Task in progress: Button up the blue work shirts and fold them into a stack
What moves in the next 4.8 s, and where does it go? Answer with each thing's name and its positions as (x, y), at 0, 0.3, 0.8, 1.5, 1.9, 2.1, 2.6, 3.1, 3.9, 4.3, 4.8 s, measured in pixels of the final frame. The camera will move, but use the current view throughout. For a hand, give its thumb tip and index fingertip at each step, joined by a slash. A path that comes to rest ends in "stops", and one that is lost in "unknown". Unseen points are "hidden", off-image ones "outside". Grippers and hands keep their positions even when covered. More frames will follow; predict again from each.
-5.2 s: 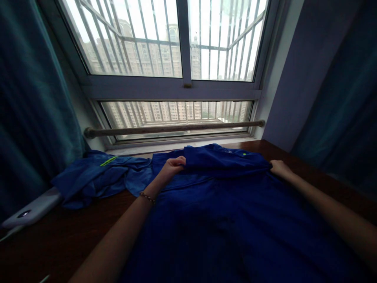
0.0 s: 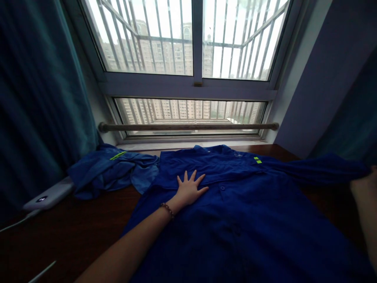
dark blue work shirt: hidden hidden (221, 210) (227, 212) (227, 212) (227, 211) (227, 205) (225, 207) (229, 215) (232, 220) (230, 218)
left hand: (208, 188)/(205, 174) (208, 188)/(204, 174) (191, 166)/(190, 162) (200, 182)/(207, 171) (201, 179)/(204, 163) (203, 182)/(207, 168) (204, 182)/(204, 163) (187, 171)/(189, 155) (181, 162)/(181, 149) (189, 113)/(187, 107) (170, 178)/(171, 160)

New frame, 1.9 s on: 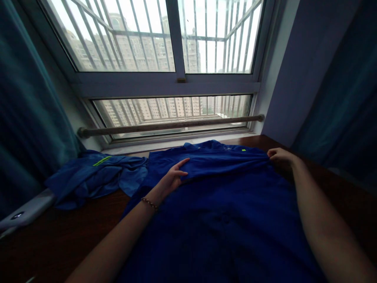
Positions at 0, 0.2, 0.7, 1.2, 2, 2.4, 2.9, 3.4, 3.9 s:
dark blue work shirt: (219, 204) (219, 203) (219, 198) (218, 200) (219, 206) (221, 211) (219, 209) (210, 201) (206, 199)
left hand: (188, 175)/(191, 159) (191, 178)/(195, 164) (192, 177)/(191, 160) (174, 169)/(175, 153) (167, 161)/(167, 148) (169, 111)/(166, 104) (157, 178)/(158, 160) (158, 188)/(156, 169) (151, 174)/(153, 160)
right hand: (269, 161)/(269, 159) (273, 159)/(273, 158) (257, 150)/(257, 148) (247, 143)/(248, 140) (261, 153)/(261, 149) (260, 156)/(257, 154) (262, 164)/(256, 164) (242, 148)/(242, 147) (233, 147)/(234, 145)

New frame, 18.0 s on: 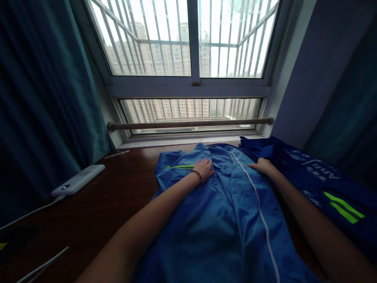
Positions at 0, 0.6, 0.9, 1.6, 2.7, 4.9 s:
light blue work shirt: (218, 214) (208, 214) (206, 215) (201, 210) (207, 208) (210, 213)
left hand: (215, 172)/(212, 164) (204, 181)/(202, 170) (203, 180)/(205, 168) (199, 177)/(202, 170) (205, 157)/(209, 157) (205, 172)/(204, 170)
right hand: (248, 165)/(256, 166) (214, 185)/(207, 174) (206, 182)/(206, 185) (198, 167)/(196, 165) unknown

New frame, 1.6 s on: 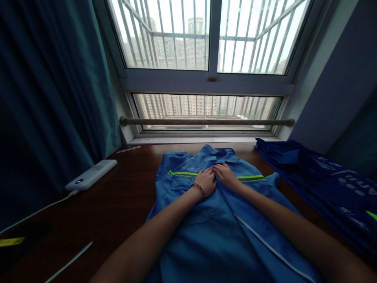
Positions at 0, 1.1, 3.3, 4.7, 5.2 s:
light blue work shirt: (219, 216) (225, 215) (230, 221) stops
left hand: (217, 180)/(218, 172) (222, 158)/(227, 158) (222, 174)/(221, 172) (225, 168)/(222, 167) (224, 169)/(221, 168)

